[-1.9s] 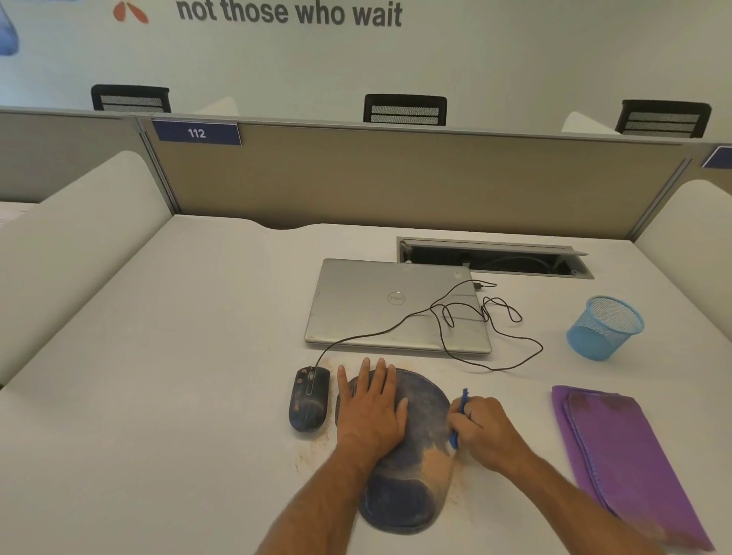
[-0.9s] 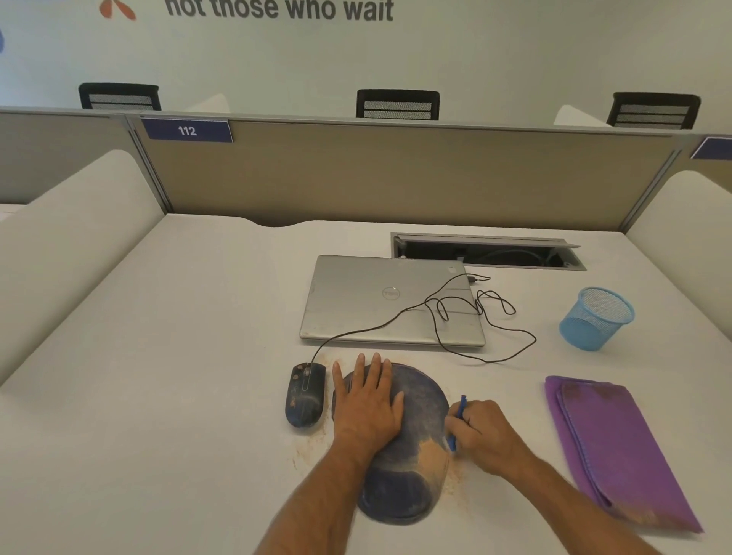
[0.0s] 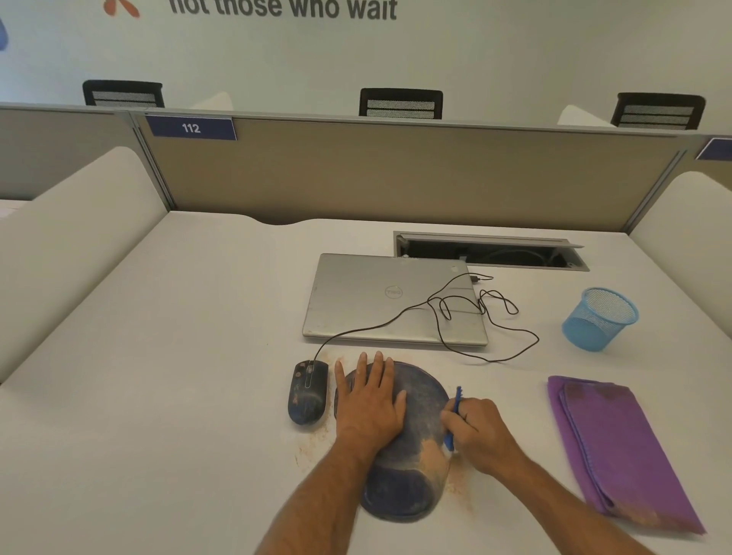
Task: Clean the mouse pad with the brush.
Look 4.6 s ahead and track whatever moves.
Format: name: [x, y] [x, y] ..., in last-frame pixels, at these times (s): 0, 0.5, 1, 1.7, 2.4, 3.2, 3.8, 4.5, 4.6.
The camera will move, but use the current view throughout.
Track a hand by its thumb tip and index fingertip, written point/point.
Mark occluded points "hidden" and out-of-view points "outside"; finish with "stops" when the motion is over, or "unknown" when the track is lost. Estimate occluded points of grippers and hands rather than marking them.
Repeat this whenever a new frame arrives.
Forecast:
small blue brush: [453, 418] [446, 424] [443, 421] [437, 429] [437, 428] [437, 444] [452, 441] [468, 422] [468, 426]
right hand: [445, 410]/[448, 437] [439, 413]/[447, 443] [435, 414]/[442, 443] [428, 419]/[438, 446] [427, 423]/[433, 450] [422, 440]/[433, 465] [439, 435]/[452, 462] [458, 419]/[455, 437] [456, 424]/[452, 437]

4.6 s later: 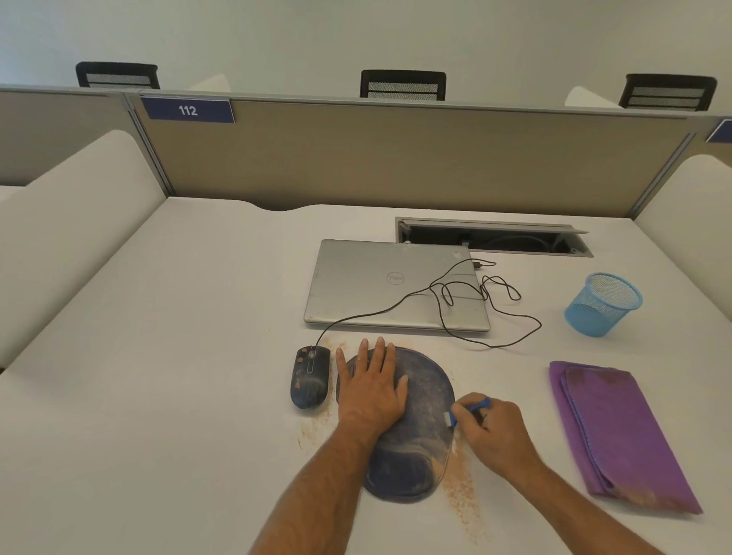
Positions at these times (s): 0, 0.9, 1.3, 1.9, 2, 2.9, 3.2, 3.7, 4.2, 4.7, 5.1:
small blue brush: [469, 410] [477, 423] [469, 386] [464, 411] [466, 404] [459, 438] [457, 446] [457, 429] [459, 468] [464, 469] [461, 448]
right hand: [457, 408]/[454, 421] [463, 413]/[462, 433] [457, 384]/[453, 390] [451, 404]/[458, 426] [451, 401]/[455, 425] [445, 430]/[452, 452] [435, 443]/[446, 466] [438, 435]/[441, 456] [437, 466]/[440, 485] [438, 473]/[441, 485] [445, 451]/[434, 451]

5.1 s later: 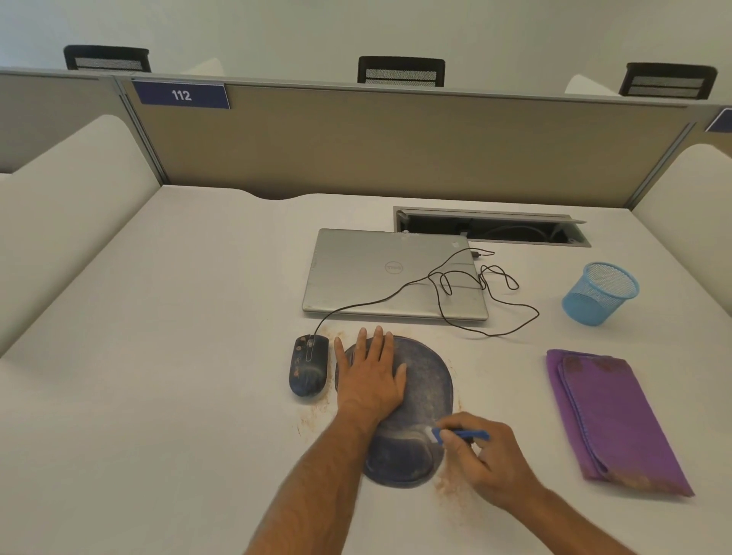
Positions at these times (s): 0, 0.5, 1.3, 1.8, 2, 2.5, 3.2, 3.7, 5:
small blue brush: [460, 434] [450, 444] [440, 458] [453, 480] [466, 421] [460, 465] [479, 420] [467, 437] [439, 478]
right hand: [443, 436]/[433, 437] [434, 446]/[426, 448] [420, 460]/[415, 459] [431, 475]/[426, 475] [450, 422]/[442, 421] [442, 465]/[434, 467] [464, 423]/[459, 428] [453, 438]/[448, 448] [423, 477]/[419, 488]

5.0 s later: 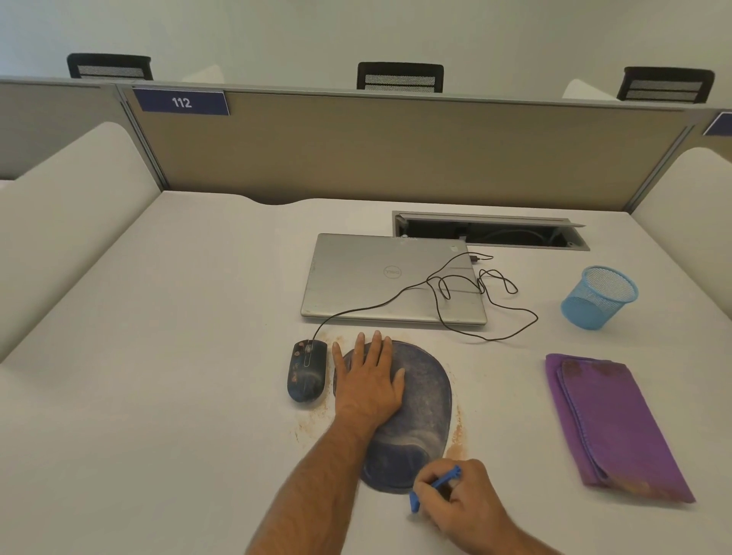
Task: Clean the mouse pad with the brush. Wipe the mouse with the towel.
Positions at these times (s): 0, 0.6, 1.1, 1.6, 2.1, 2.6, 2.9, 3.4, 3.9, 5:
small blue brush: [437, 484] [502, 390] [649, 278] [620, 281] [589, 296] [589, 296] [589, 296] [589, 296] [589, 296] hidden
purple towel: [615, 427] [615, 427] [615, 427] [615, 427] [615, 427] [611, 432] [613, 430] [578, 401] [403, 342] [351, 359]
left hand: [402, 366]/[385, 333] [425, 351]/[410, 315] [518, 353]/[492, 319] [518, 354]/[487, 325] [517, 357]/[485, 331] [523, 351]/[493, 306] [510, 359]/[490, 311] [470, 343]/[443, 293] [309, 339]/[279, 314] [325, 381]/[283, 374]
right hand: [422, 484]/[416, 494] [495, 380]/[486, 381] [642, 278]/[637, 279] [616, 286]/[613, 283] [616, 291]/[622, 281] [562, 383]/[582, 359] [579, 391]/[578, 374] [586, 367]/[575, 342] [390, 314]/[368, 286] [317, 355]/[293, 358]

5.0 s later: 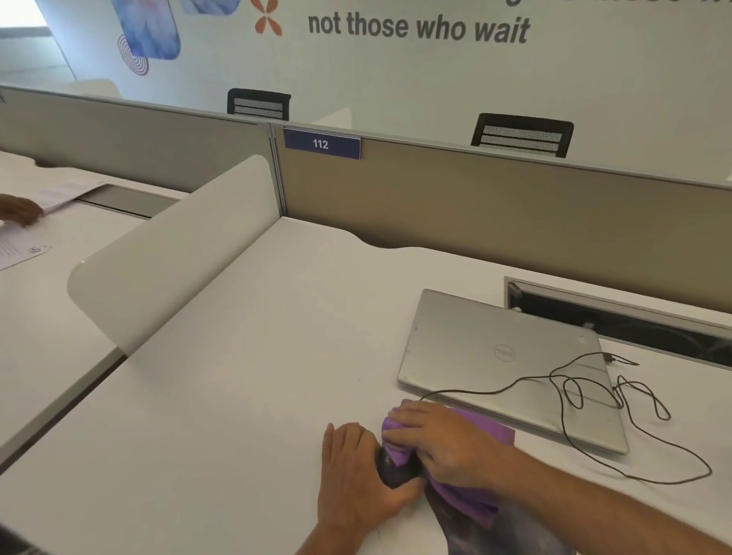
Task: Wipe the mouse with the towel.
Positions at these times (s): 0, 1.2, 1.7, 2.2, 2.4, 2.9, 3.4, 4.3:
purple towel: [455, 460] [451, 447] [457, 450] [470, 411] [447, 445] [457, 475] [453, 482] [437, 483]
left hand: [422, 477]/[377, 455] [420, 478]/[376, 457] [420, 474]/[375, 457] [422, 477]/[375, 458] [424, 477]/[376, 458] [368, 446]/[402, 389] [383, 431]/[423, 421] [379, 427]/[422, 432]
right hand: [416, 442]/[388, 435] [417, 442]/[393, 437] [421, 442]/[386, 420] [418, 416]/[400, 395] [427, 402]/[402, 378] [420, 471]/[392, 440] [417, 488]/[383, 451] [411, 517]/[375, 495]

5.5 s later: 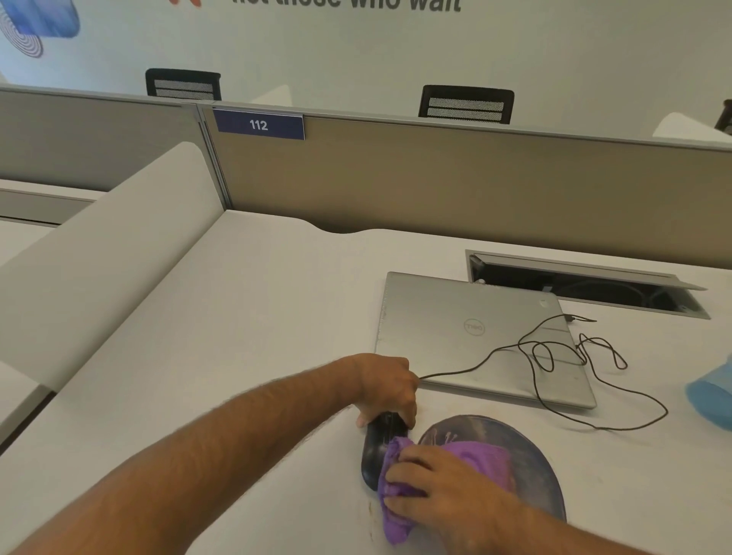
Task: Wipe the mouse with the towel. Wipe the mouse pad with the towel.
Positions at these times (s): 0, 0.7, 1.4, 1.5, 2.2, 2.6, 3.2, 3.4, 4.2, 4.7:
purple towel: [443, 478] [451, 475] [452, 482] [447, 479] [431, 469] [422, 467] [494, 395] [564, 450] [542, 493] [538, 493]
left hand: [360, 420]/[402, 418] [364, 494]/[376, 409] [373, 494]/[377, 409] [373, 495]/[377, 410] [376, 487]/[376, 409] [379, 488]/[374, 402] [381, 481]/[372, 386] [412, 471]/[392, 404] outside/[453, 535] [452, 554]/[455, 528]
right hand: [409, 515]/[382, 486] [399, 497]/[382, 467] [398, 438]/[385, 413] [396, 421]/[384, 405] [371, 476]/[357, 462] [371, 415]/[359, 414] [474, 350]/[462, 342] [514, 391]/[499, 380] [476, 524]/[460, 506] [473, 518]/[458, 503]

